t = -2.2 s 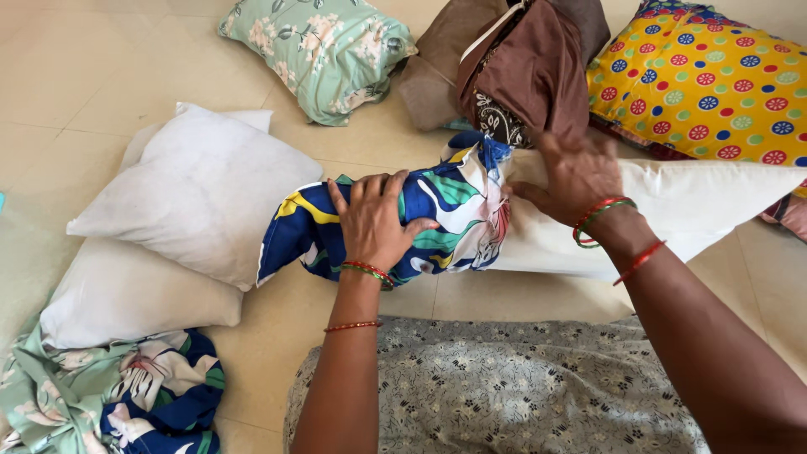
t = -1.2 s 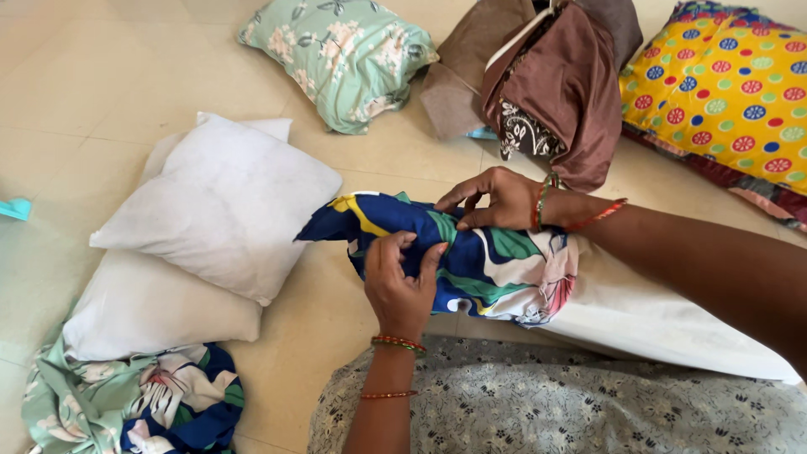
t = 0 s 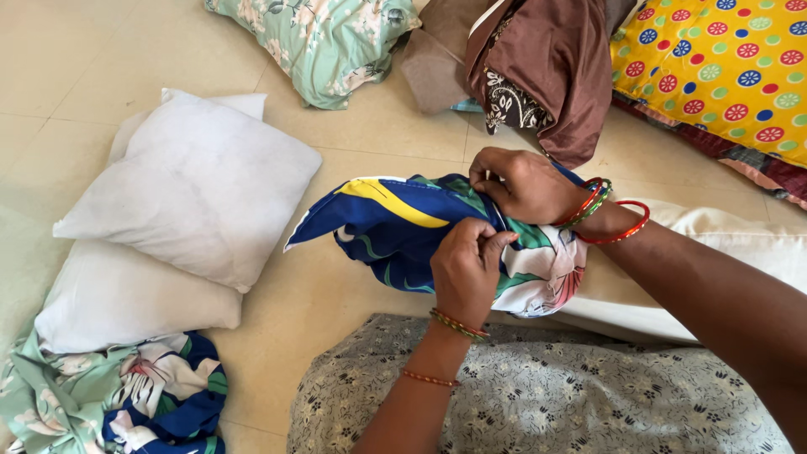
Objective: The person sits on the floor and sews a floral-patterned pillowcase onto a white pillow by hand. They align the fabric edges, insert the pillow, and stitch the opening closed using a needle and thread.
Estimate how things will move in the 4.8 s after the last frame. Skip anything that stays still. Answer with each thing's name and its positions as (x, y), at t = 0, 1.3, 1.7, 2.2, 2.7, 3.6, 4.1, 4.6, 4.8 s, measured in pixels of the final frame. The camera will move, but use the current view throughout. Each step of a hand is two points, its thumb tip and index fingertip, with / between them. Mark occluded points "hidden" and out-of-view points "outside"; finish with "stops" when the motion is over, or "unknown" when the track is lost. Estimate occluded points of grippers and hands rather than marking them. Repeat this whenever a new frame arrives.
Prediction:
blue floral pillowcase: (435, 240) (444, 220) (445, 235) (485, 229) (500, 243) (496, 225) (518, 241) (516, 244) (508, 242)
long cream-white pillow: (656, 277) (681, 273) (683, 266) (672, 272) (702, 255) (714, 250) (716, 246) (720, 254) (712, 257)
left hand: (516, 230)/(489, 238) (496, 211)/(488, 215) (516, 226)/(506, 228) (455, 195)/(427, 187) (493, 210)/(486, 214) (415, 150)/(397, 139) (512, 216)/(505, 219) (508, 209)/(492, 223) (499, 201)/(478, 210)
right hand: (483, 187)/(476, 178) (504, 183)/(494, 168) (481, 210)/(478, 199) (542, 199)/(543, 201) (473, 186)/(468, 177) (508, 179)/(516, 180) (507, 204)/(516, 201) (498, 192)/(497, 193) (510, 184)/(510, 188)

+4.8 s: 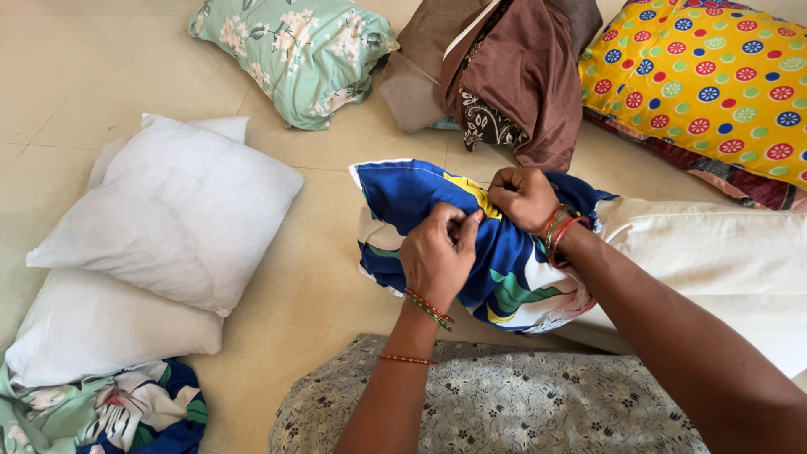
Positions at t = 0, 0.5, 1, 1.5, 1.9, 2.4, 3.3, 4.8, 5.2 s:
blue floral pillowcase: (492, 252) (491, 255) (478, 259) (469, 261) (477, 245) (476, 246) (481, 254) (478, 231) (468, 223)
long cream-white pillow: (687, 265) (686, 267) (689, 278) (689, 277) (691, 268) (695, 261) (749, 279) (741, 226) (707, 209)
left hand: (481, 212)/(461, 221) (467, 215)/(459, 219) (429, 181)/(410, 155) (423, 164)/(404, 171) (435, 197)/(429, 176) (453, 222)/(445, 199) (438, 265)/(452, 224) (403, 242)/(392, 213) (375, 223)/(381, 199)
right hand: (494, 194)/(494, 199) (492, 189)/(490, 193) (480, 209)/(487, 218) (474, 235)/(469, 236) (485, 198)/(487, 189) (486, 225)/(488, 202) (569, 205)/(604, 195) (631, 168)/(667, 163) (568, 241)/(576, 237)

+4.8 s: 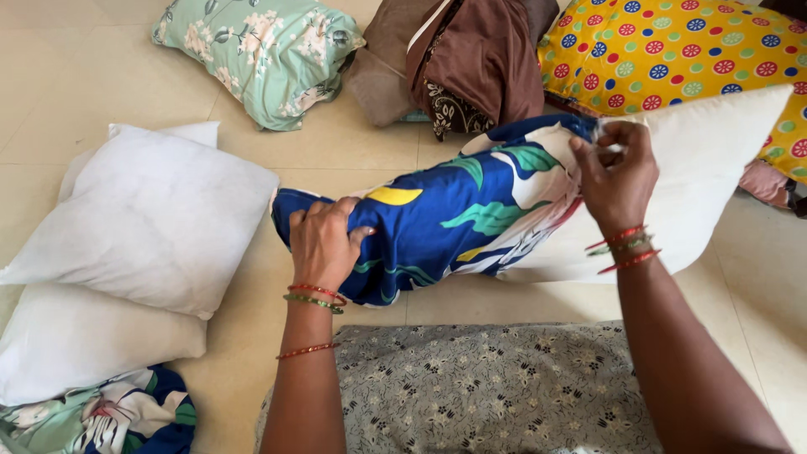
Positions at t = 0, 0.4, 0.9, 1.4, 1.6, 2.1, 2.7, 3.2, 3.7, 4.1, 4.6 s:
blue floral pillowcase: (441, 214) (434, 210) (443, 232) (459, 227) (462, 218) (466, 205) (477, 198) (473, 211) (473, 207) (475, 201) (469, 209)
long cream-white pillow: (668, 189) (644, 178) (624, 143) (672, 228) (669, 222) (657, 199) (644, 197) (647, 197) (642, 194) (638, 190) (638, 187)
left hand: (371, 229)/(358, 203) (343, 214)/(347, 191) (366, 240)/(376, 212) (374, 239)/(343, 195) (363, 225)/(308, 205) (367, 209)/(358, 213) (402, 220)/(394, 225) (403, 218)/(391, 225) (435, 208)/(424, 214) (461, 225)/(449, 229) (340, 200)/(329, 196)
right hand: (575, 146)/(607, 140) (530, 221)/(537, 217) (573, 184)/(605, 140) (415, 255)/(426, 199) (423, 233)/(428, 176) (397, 232)/(371, 184) (405, 213)/(377, 177) (416, 179)/(422, 175) (424, 170)/(429, 174) (405, 183)/(407, 167) (416, 193)/(427, 191)

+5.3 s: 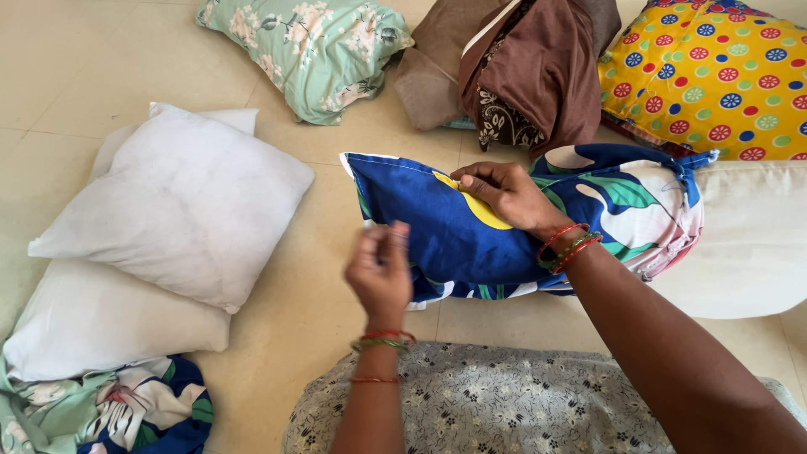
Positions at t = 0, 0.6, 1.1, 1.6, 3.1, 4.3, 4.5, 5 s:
blue floral pillowcase: (520, 233) (525, 231) (520, 235) (533, 234) (546, 217) (544, 225) (550, 220) (550, 221)
left hand: (398, 227)/(396, 227) (462, 256)/(449, 256) (386, 228)/(388, 219) (392, 219)/(397, 220) (477, 224)/(472, 225) (375, 200)/(392, 208) (376, 199)/(392, 208) (402, 204)/(407, 210)
right hand: (463, 181)/(455, 179) (458, 193)/(451, 178) (444, 200)/(436, 189) (473, 208)/(489, 205) (456, 192)/(451, 176) (462, 211)/(467, 208) (481, 188)/(486, 191) (468, 219)/(470, 199)

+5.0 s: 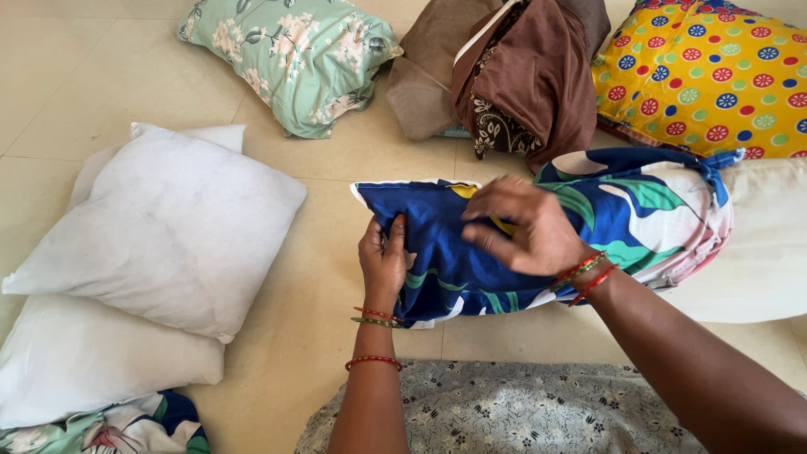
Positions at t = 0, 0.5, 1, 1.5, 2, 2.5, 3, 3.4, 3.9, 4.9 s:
blue floral pillowcase: (555, 233) (550, 240) (547, 238) (541, 247) stops
left hand: (402, 218)/(406, 225) (398, 220)/(411, 230) (406, 219)/(410, 227) (406, 222)/(410, 222) (399, 226)/(401, 227) (393, 216)/(391, 211) (404, 230)/(397, 226) (457, 252)/(432, 245) (498, 272)/(483, 276) (397, 228)/(397, 226)
right hand: (473, 236)/(474, 215) (491, 256)/(499, 244) (498, 245)/(502, 231) (501, 222)/(498, 210) (484, 234)/(496, 231) (487, 227)/(500, 229) (477, 219)/(489, 220) (471, 210)/(465, 193) (470, 215)/(467, 202) (493, 208)/(494, 209)

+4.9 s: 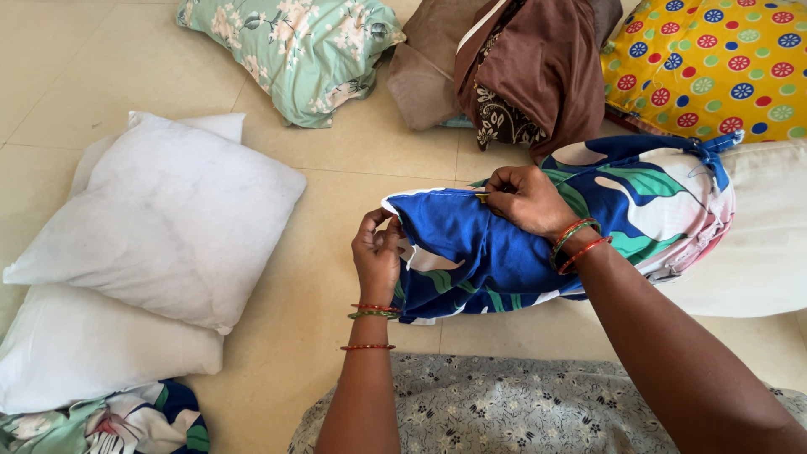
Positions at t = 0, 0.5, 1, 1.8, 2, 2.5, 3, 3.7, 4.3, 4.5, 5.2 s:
left hand: (395, 221)/(395, 219) (396, 227)/(399, 224) (398, 223)/(394, 225) (408, 236)/(401, 240) (377, 218)/(371, 210) (470, 239)/(435, 222) (483, 254)/(479, 248) (505, 257)/(489, 261) (514, 265)/(502, 272) (481, 245)/(464, 256) (392, 231)/(398, 233)

